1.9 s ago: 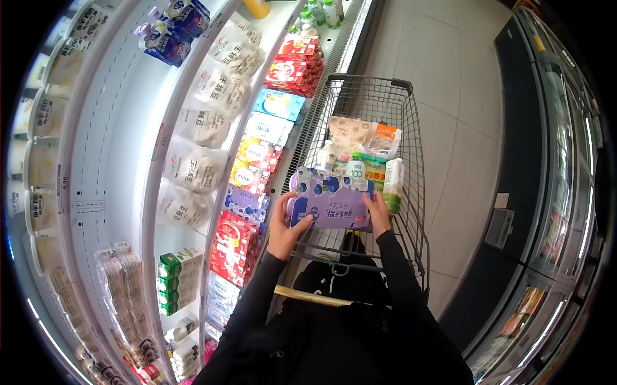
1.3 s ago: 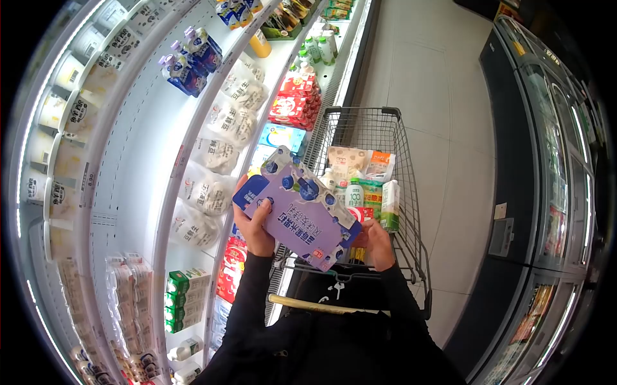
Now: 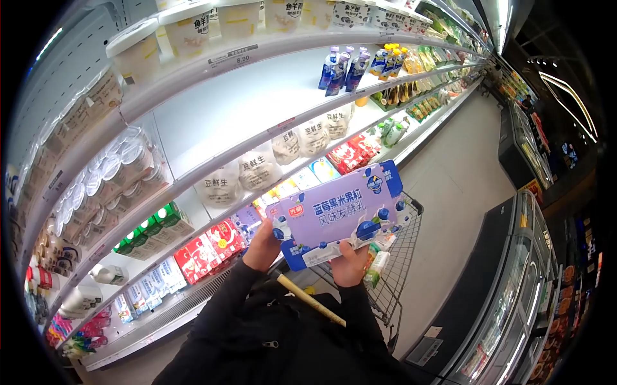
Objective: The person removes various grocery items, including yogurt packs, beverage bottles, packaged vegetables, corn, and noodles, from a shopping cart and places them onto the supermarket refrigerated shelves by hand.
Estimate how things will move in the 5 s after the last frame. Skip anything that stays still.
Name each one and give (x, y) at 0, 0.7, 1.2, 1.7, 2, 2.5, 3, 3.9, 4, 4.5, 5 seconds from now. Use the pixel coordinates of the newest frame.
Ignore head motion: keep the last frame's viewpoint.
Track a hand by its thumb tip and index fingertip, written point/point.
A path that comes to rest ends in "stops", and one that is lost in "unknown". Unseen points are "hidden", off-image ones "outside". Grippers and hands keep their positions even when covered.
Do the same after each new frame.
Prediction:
purple blueberry yogurt pack: (335, 215) (259, 235) (248, 233) (256, 223) (259, 224) (256, 225) (254, 224) (256, 231) (254, 231) (252, 221) (252, 221)
wire shopping cart: (376, 262) (376, 262) (376, 262) (376, 262) (376, 262) (376, 262) (376, 262) (376, 262) (376, 262) (376, 262) (367, 232)
left hand: (262, 217)/(290, 209) (239, 242)/(245, 245) (222, 247)/(224, 239) (212, 238)/(234, 239) (241, 237)/(255, 240) (249, 231)/(257, 230) (249, 231)/(254, 230) (256, 249)/(258, 246) (254, 249)/(256, 247) (260, 237)/(262, 236) (344, 270)/(345, 256)
right hand: (341, 245)/(358, 218) (273, 226)/(270, 225) (280, 211)/(275, 222) (275, 223)/(277, 220) (273, 230)/(280, 227) (275, 221)/(274, 222) (261, 225)/(264, 222) (264, 232)/(266, 235) (261, 232)/(265, 236) (265, 208)/(264, 206) (354, 278)/(362, 275)

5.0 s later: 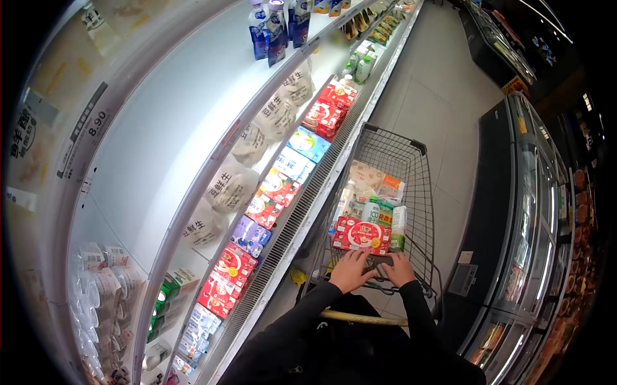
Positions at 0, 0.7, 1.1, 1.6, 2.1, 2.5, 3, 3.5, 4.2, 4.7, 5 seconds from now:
red date yogurt pack: (362, 236) (362, 236) (365, 231) (361, 229) (361, 227) (364, 221) (370, 207) (384, 185) (385, 176) (404, 148) (408, 137)
wire shopping cart: (379, 207) (379, 209) (386, 206) (378, 204) (376, 202) (378, 196) (385, 183) (411, 102) stops
left hand: (371, 269)/(366, 251) (355, 260)/(352, 261) (356, 254)/(352, 257) (353, 254)/(349, 255) (354, 252)/(349, 254) (359, 242)/(354, 244) (369, 222)/(367, 222) (385, 191)/(376, 184) (377, 176)/(361, 166) (396, 141)/(384, 136) (400, 130)/(389, 127)
right hand: (383, 265)/(389, 256) (383, 262)/(388, 253) (385, 247)/(393, 234) (380, 249)/(383, 236) (378, 249)/(380, 236) (380, 242)/(381, 233) (388, 226)/(389, 220) (397, 203)/(400, 194) (405, 178)/(404, 182) (430, 154)/(429, 151) (432, 140)/(432, 136)

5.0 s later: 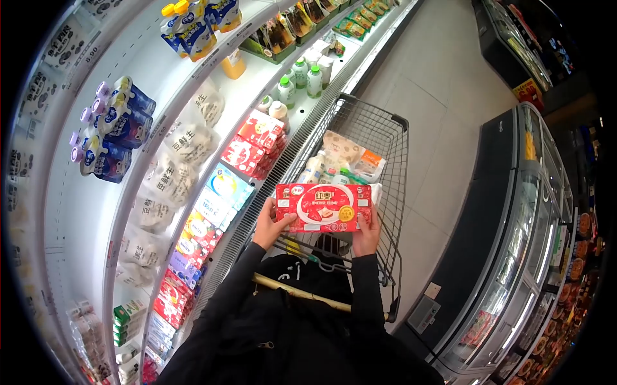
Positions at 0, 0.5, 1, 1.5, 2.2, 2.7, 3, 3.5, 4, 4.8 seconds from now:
red date yogurt pack: (323, 208) (334, 187) (311, 172) (261, 178) (248, 170) (246, 159) stops
wire shopping cart: (352, 183) (352, 183) (352, 183) (352, 183) (352, 183) (352, 183) (352, 183) (352, 183) (382, 140) (382, 132)
left hand: (295, 214)/(283, 206) (298, 182)/(285, 174) (286, 196)/(280, 186) (251, 202)/(254, 196) (247, 184)/(247, 189) (248, 173)/(243, 171) (250, 167)/(245, 169) (320, 124)/(317, 120) (372, 154)/(362, 164) (374, 146)/(370, 149)
right hand: (360, 215)/(368, 201) (377, 182)/(376, 169) (348, 132)/(341, 127) (264, 153)/(264, 141) (251, 168)/(251, 163) (258, 162)/(263, 154) (260, 159)/(263, 154) (339, 114)/(336, 109) (405, 164)/(404, 160) (411, 164)/(409, 160)

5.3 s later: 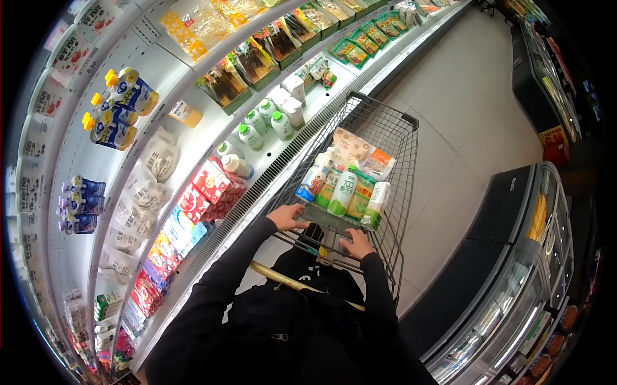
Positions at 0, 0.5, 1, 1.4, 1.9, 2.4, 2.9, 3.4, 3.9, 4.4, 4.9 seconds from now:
green-capped coconut water bottle: (343, 191) (350, 178) (352, 178) (354, 175) (353, 149) (303, 127) (257, 143) (249, 159) (260, 157) (266, 151) (267, 141)
wire shopping cart: (350, 181) (363, 155) (369, 143) stops
left hand: (306, 224)/(304, 208) (349, 201)/(340, 188) (348, 192)/(338, 180) (352, 180)/(343, 178) (348, 148)/(349, 136) (288, 117)/(287, 99) (205, 132)/(210, 123) (207, 163)/(208, 165) (243, 148)/(232, 152) (260, 140)/(251, 141) (264, 133)/(257, 131)
right hand: (340, 240)/(346, 231) (345, 212)/(351, 202) (348, 187)/(355, 190) (354, 172)/(353, 180) (342, 169)/(364, 158) (297, 154)/(320, 123) (287, 119)/(270, 128) (256, 126)/(253, 139) (253, 137)/(249, 148) (259, 140)/(261, 145) (264, 130)/(269, 134)

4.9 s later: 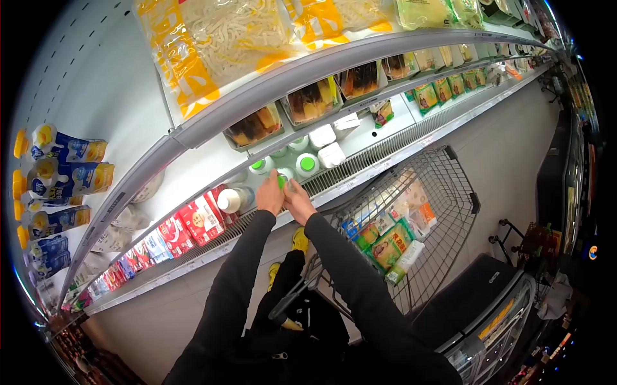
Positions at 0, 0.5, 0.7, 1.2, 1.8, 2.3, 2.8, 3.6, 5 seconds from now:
cream yogurt drink bottle with blue base: (362, 215) (362, 215) (362, 215) (362, 215) (383, 218) (382, 220) (399, 236) (341, 384) outside
left hand: (285, 183)/(276, 175) (295, 189)/(286, 173) (347, 224)/(349, 202) (411, 307)/(431, 295) (364, 250)/(359, 221) (358, 244)/(360, 224) (388, 251)/(376, 227) (315, 376)/(380, 326) outside/(336, 327)
right hand: (286, 183)/(290, 179) (312, 222)/(309, 216) outside outside (385, 245)/(380, 243) (371, 229)/(365, 227) (388, 248)/(381, 241) (329, 368)/(386, 369) (381, 380)/(395, 331)

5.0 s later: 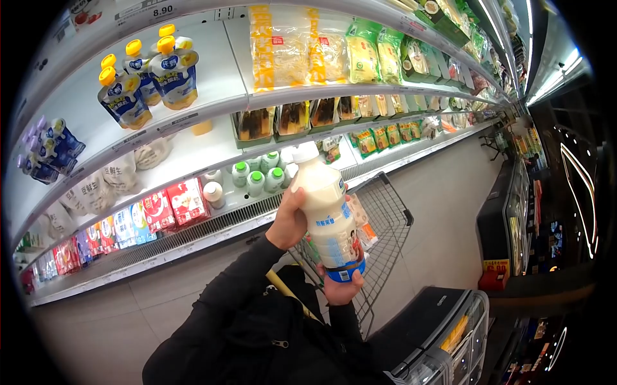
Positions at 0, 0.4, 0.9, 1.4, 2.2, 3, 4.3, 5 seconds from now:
cream yogurt drink bottle with blue base: (329, 216) (327, 217) (293, 214) (236, 217) (238, 203) (234, 190) stops
left hand: (299, 187)/(326, 166) (299, 194)/(323, 165) (241, 227)/(250, 189) (240, 238)/(221, 213) (242, 205)/(225, 196) (259, 194)/(256, 184) (334, 259)/(318, 251) (345, 240)/(336, 236)
right hand: (358, 272)/(355, 241) (366, 266)/(361, 238) (363, 209)/(341, 194) (234, 200)/(225, 205) (232, 199)/(233, 196) (261, 181)/(257, 178) (357, 283)/(353, 290) (368, 273)/(364, 280)

